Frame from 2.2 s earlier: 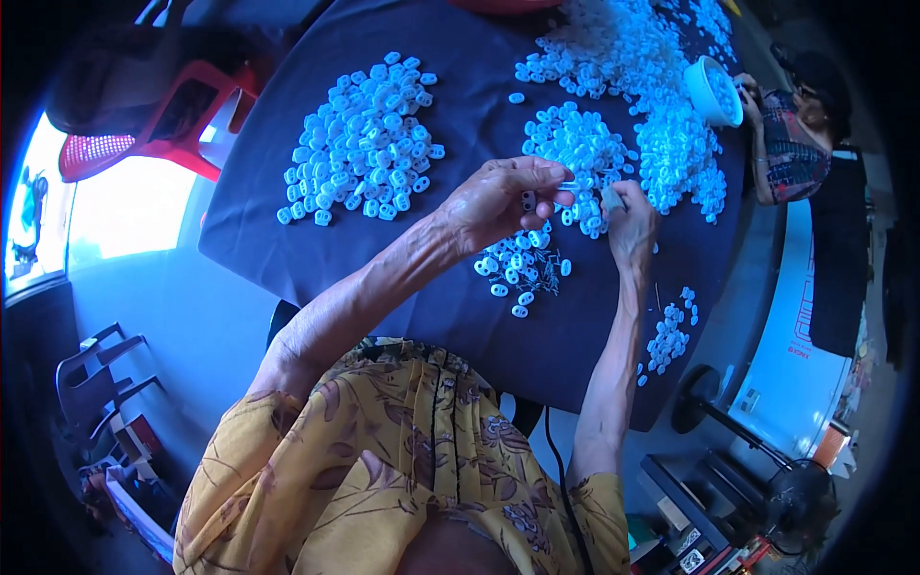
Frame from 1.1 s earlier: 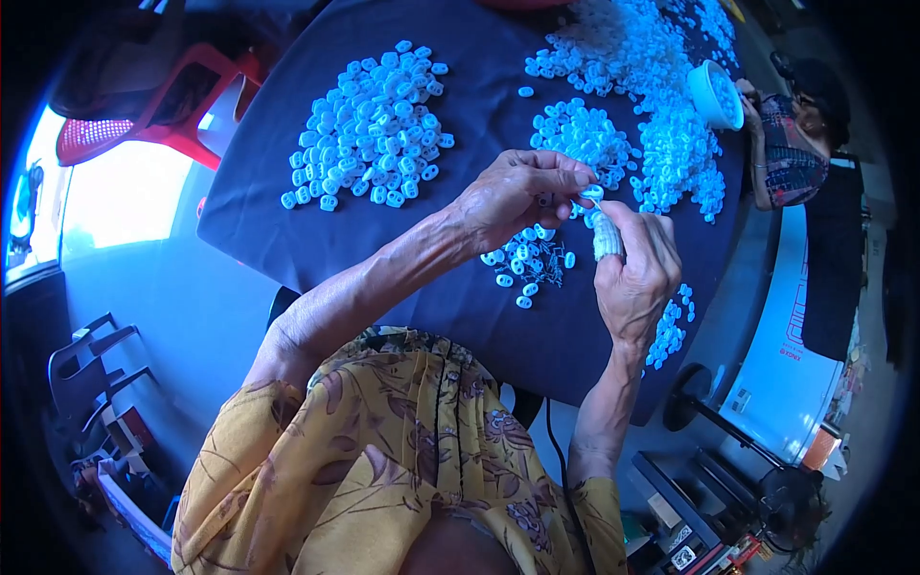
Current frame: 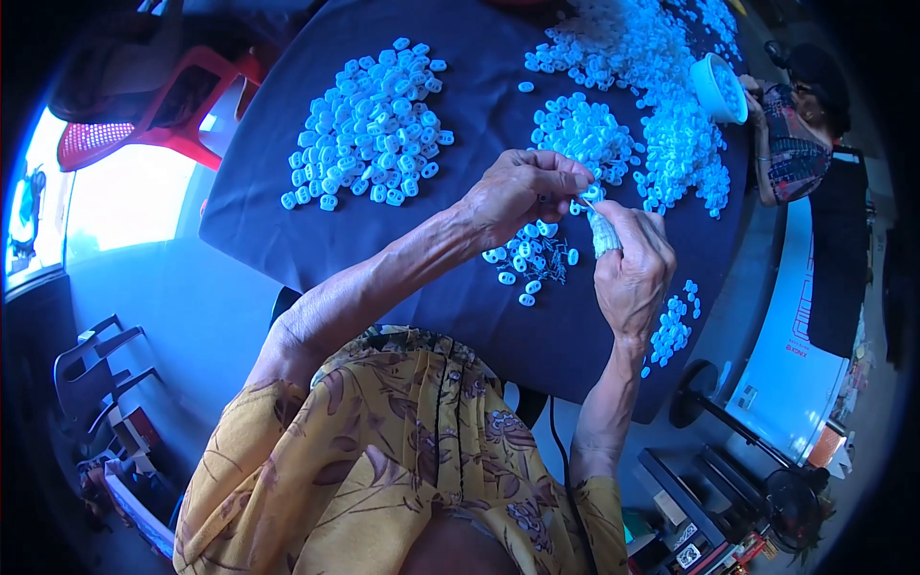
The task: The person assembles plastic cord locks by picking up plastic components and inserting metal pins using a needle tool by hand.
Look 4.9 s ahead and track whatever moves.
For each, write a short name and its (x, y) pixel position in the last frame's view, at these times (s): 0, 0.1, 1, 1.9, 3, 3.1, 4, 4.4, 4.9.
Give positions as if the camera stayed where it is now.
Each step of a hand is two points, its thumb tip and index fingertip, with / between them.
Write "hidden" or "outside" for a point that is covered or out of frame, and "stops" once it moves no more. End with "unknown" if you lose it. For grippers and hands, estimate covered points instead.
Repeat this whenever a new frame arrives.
needle tool with white oval handle: (584, 203) (587, 205) (597, 257) hidden (605, 284) stops
small white cord lock plunger: (591, 191) (593, 194) (586, 184) (603, 195) (593, 210) (588, 209) (588, 208) (583, 184) (584, 178)
left hand: (585, 177)/(583, 182) (585, 180)/(585, 182) (586, 178)/(586, 178) (601, 204)/(593, 209) (588, 208)/(584, 214) (584, 208)/(580, 215) (578, 189)/(578, 178) (581, 190)/(579, 184) (582, 179)/(585, 177)
right hand: (622, 240)/(604, 204) (624, 239)/(605, 206) (609, 263)/(609, 254) (614, 204)/(616, 185) (605, 223)/(598, 206) (601, 219)/(595, 201) (609, 225)/(603, 213) (600, 229)/(596, 204) (598, 235)/(586, 208)

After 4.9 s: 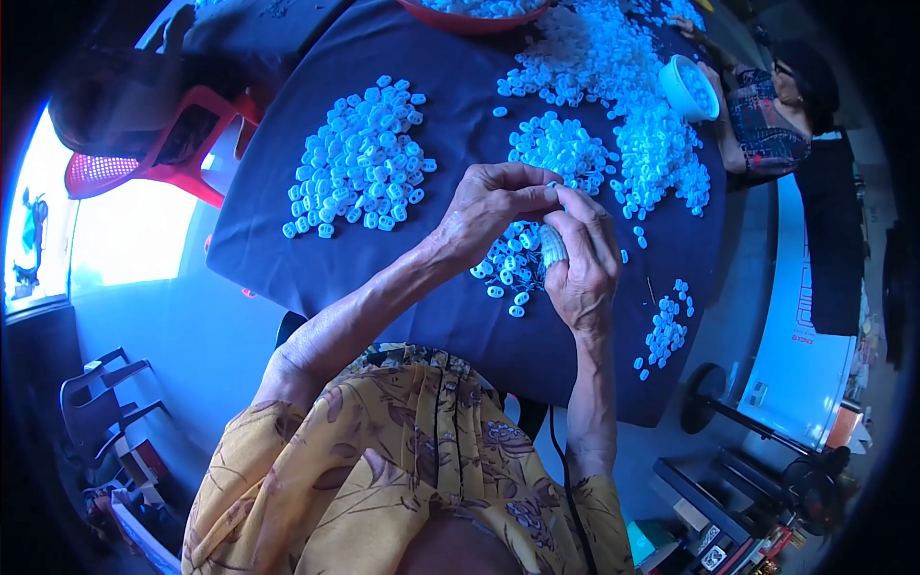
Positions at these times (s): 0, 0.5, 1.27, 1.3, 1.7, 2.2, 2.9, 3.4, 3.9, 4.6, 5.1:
small white cord lock plunger: (553, 187) (567, 205) (572, 210) (572, 210) (574, 208) (579, 207) (552, 202) (547, 197) (567, 195) (571, 186) (576, 184)
white oval two-hole cord lock shell: (557, 265) (557, 265) (557, 265) (557, 265) (557, 265) (557, 265) (557, 265) (572, 238) (593, 199) (600, 175) (607, 176)
small metal pin: hidden (582, 207) (582, 214) (582, 214) (582, 210) (590, 209) hidden hidden (578, 195) (584, 186) (589, 185)
left hand: (551, 188)/(556, 186) (566, 204)/(574, 200) (567, 214)/(576, 206) (567, 214)/(575, 206) (570, 215)/(578, 203) (580, 212)/(585, 204) (553, 207)/(558, 200) (548, 197)/(551, 198) (569, 199)/(575, 193) (579, 190)/(578, 193) (586, 192)/(587, 194)
right hand: (573, 238)/(558, 213) (607, 220)/(591, 199) (601, 222)/(591, 205) (600, 223)/(591, 205) (603, 227)/(595, 206) (605, 229)/(599, 203) (585, 267)/(583, 257) (567, 267)/(573, 263) (603, 216)/(599, 183) (624, 214)/(606, 160) (633, 216)/(616, 158)

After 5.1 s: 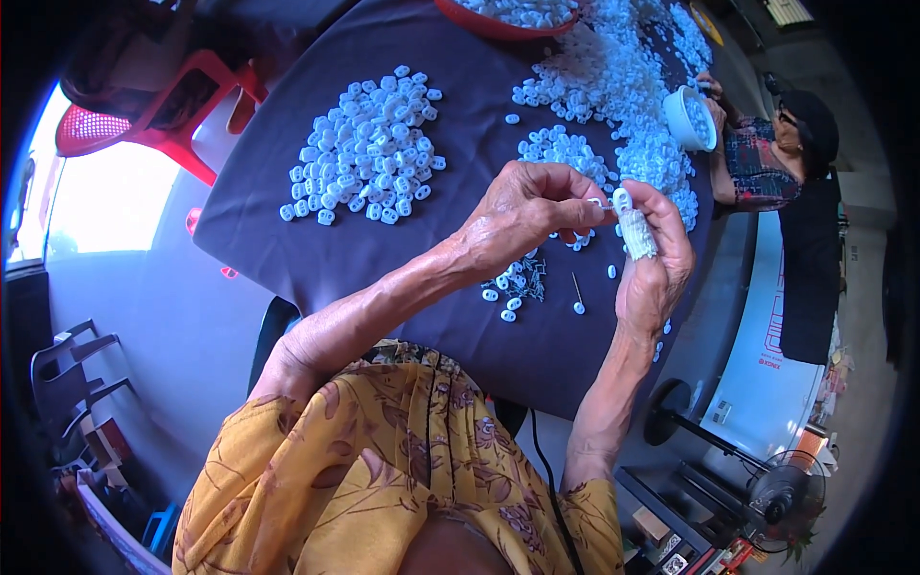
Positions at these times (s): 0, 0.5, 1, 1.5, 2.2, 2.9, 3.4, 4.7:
white oval two-hole cord lock shell: (621, 200) (621, 202) (618, 206) (614, 209) (607, 214) (596, 212) (590, 225) (573, 241)
left hand: (603, 213)/(601, 214) (603, 213)/(600, 215) (602, 213)/(600, 214) (604, 217)/(600, 215) (601, 218)/(599, 215) (588, 188)/(586, 208) (591, 213)/(586, 225) (575, 224)/(570, 241)
right hand: (638, 239)/(630, 184) (636, 249)/(628, 191) (630, 225)/(629, 192) (627, 232)/(624, 195) (621, 230)/(616, 200) (595, 239)/(609, 201) (587, 242)/(600, 208) (579, 257)/(583, 231)

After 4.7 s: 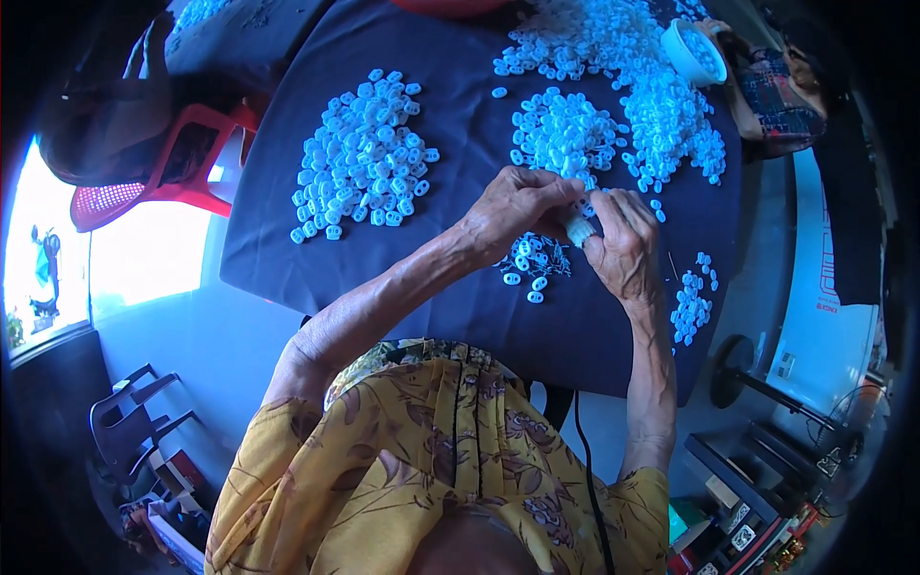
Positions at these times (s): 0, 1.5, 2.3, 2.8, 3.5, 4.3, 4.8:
white oval two-hole cord lock shell: (586, 208) hidden hidden (571, 223) hidden hidden hidden
left hand: (580, 190)/(580, 209) (566, 239)/(565, 248) (564, 262)/(562, 270) (558, 214)/(566, 224) (381, 163)/(378, 155) (554, 195)/(551, 201) (532, 189)/(534, 200)
right hand: (595, 224)/(592, 196) (577, 261)/(580, 249) (567, 276)/(576, 273) (585, 240)/(577, 207) (562, 212)/(555, 201) (574, 237)/(576, 229) (563, 249)/(563, 242)

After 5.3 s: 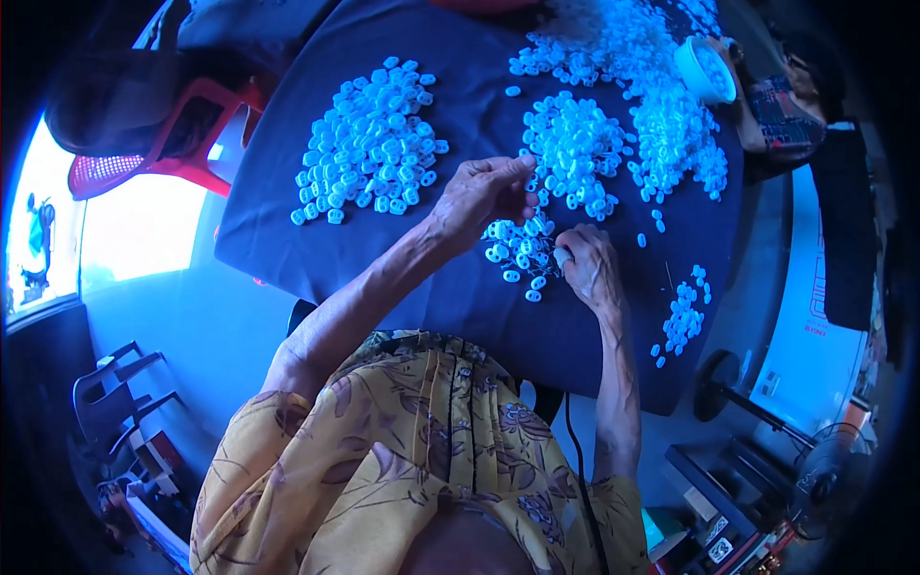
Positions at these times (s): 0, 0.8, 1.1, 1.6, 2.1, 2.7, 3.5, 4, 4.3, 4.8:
small white cord lock plunger: (532, 184) (550, 228) (548, 225) hidden hidden hidden (607, 197) (608, 188) (601, 177) (605, 184)
small metal pin: hidden hidden hidden (590, 227) (584, 225) (587, 225) (616, 193) (615, 187) stops
left hand: (527, 158)/(527, 187) (537, 192)/(546, 189) (544, 201)/(549, 201) (568, 216)/(567, 222) (577, 220)/(573, 227) (571, 214)/(569, 225) (600, 187)/(603, 186) (605, 188)/(606, 181) (600, 180)/(601, 164) (608, 185)/(613, 173)
right hand: (561, 254)/(562, 244) (575, 243)/(578, 236) (587, 237)/(583, 227) (606, 240)/(598, 225) (599, 237)/(595, 220) (595, 237)/(594, 223) (638, 199)/(627, 185) (629, 204)/(622, 181) (652, 217)/(635, 185) (644, 198)/(628, 177)

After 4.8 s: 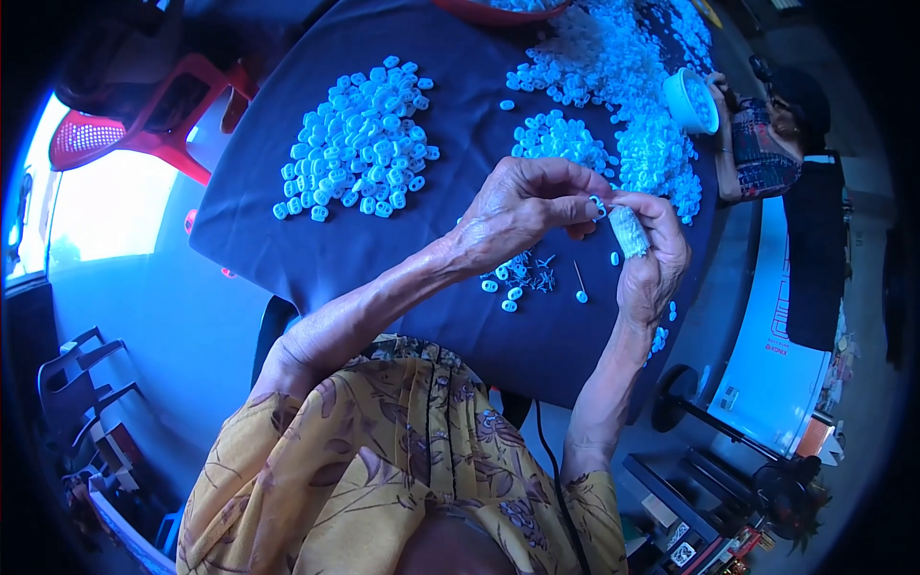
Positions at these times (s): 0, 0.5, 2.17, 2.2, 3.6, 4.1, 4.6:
small white cord lock plunger: (597, 207) (597, 215) (591, 206) (589, 205) (590, 221) (594, 216) (574, 190)
left hand: (600, 209)/(604, 197) (596, 215)/(598, 207) (590, 211)/(589, 205) (590, 211)/(589, 206) (588, 229)/(583, 227) (593, 221)/(592, 223) (571, 193)/(565, 195)
right hand: (630, 223)/(617, 202) (621, 224)/(613, 209) (602, 226)/(598, 216) (601, 225)/(596, 215) (613, 243)/(606, 222) (614, 237)/(609, 218) (592, 235)/(591, 225)

